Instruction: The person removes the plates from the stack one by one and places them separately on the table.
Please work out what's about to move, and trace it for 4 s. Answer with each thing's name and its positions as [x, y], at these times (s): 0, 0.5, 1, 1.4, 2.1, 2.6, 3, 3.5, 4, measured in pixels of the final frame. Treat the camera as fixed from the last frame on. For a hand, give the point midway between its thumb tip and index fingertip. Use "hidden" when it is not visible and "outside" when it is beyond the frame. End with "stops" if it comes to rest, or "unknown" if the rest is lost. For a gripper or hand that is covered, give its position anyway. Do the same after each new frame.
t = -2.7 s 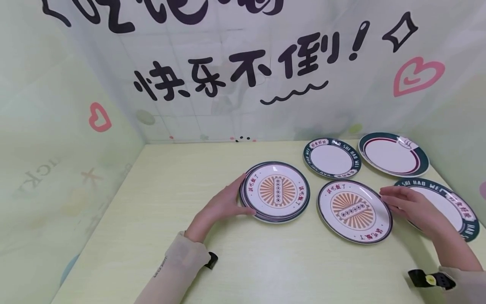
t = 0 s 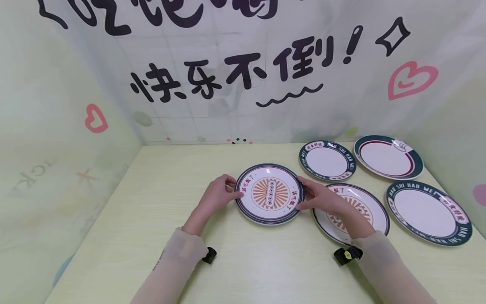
small white plate with orange sunburst: [270, 193] [269, 193] [267, 193] [266, 193] [259, 193] [254, 188] [248, 181] [240, 173] [234, 163]
left hand: [233, 188] [232, 188] [231, 187] [230, 187] [224, 184] [219, 180] [212, 175] [205, 170] [200, 166]

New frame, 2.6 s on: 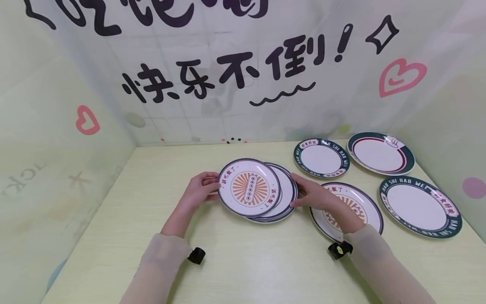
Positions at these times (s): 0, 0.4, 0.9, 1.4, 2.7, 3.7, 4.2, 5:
small white plate with orange sunburst: [249, 187] [243, 180] [235, 172] [229, 163] [217, 158] stops
left hand: [214, 180] [207, 175] [200, 170] [194, 166] [185, 166] [182, 168] [184, 169] [187, 171]

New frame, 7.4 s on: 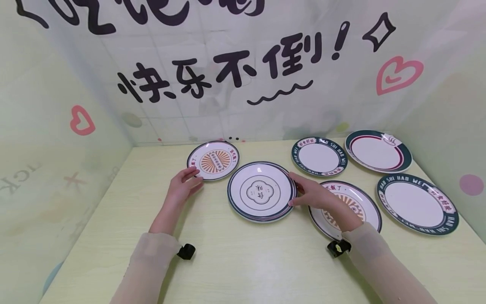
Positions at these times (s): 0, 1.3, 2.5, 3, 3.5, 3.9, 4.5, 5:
left hand: [192, 172] [214, 178] [225, 183] [226, 185] [226, 185] [226, 185] [225, 184] [219, 181]

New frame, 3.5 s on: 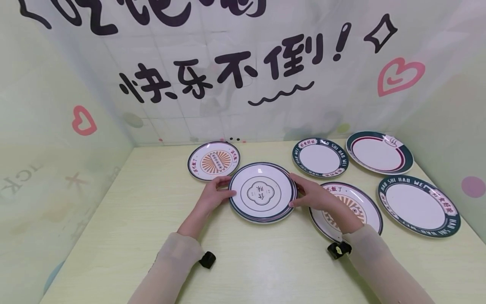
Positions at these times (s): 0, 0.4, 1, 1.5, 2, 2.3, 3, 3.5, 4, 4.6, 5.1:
white plate with black flower outline: [260, 193] [261, 193] [259, 192] [254, 190] [241, 188] [234, 185] [213, 176] [202, 172] [190, 169] [183, 166] [179, 166]
left hand: [227, 185] [226, 185] [226, 184] [220, 182] [207, 178] [200, 176] [178, 172] [167, 171] [156, 171] [150, 170] [146, 170]

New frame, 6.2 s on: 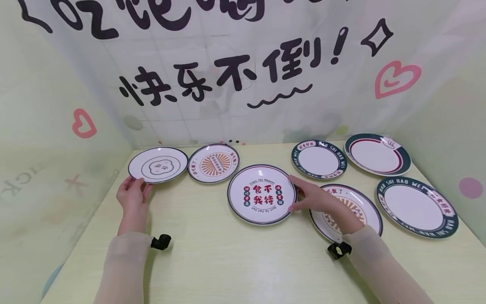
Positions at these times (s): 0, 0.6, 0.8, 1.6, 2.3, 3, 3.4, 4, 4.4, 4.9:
left hand: [134, 177] [139, 180] [144, 181] [145, 183] [161, 178] [176, 176] [183, 176] [198, 179] [209, 181] [221, 187]

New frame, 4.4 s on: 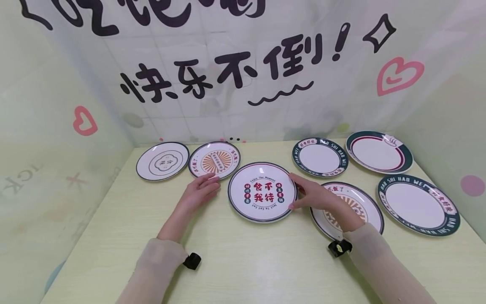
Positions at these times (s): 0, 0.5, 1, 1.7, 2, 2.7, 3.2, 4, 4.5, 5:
white plate with large red Chinese characters: [263, 192] [263, 192] [263, 192] [262, 192] [259, 192] [249, 191] [238, 190] [214, 192] [196, 194] [181, 198]
left hand: [210, 178] [222, 185] [225, 189] [224, 191] [222, 191] [211, 184] [199, 183] [174, 187] [157, 192] [146, 197]

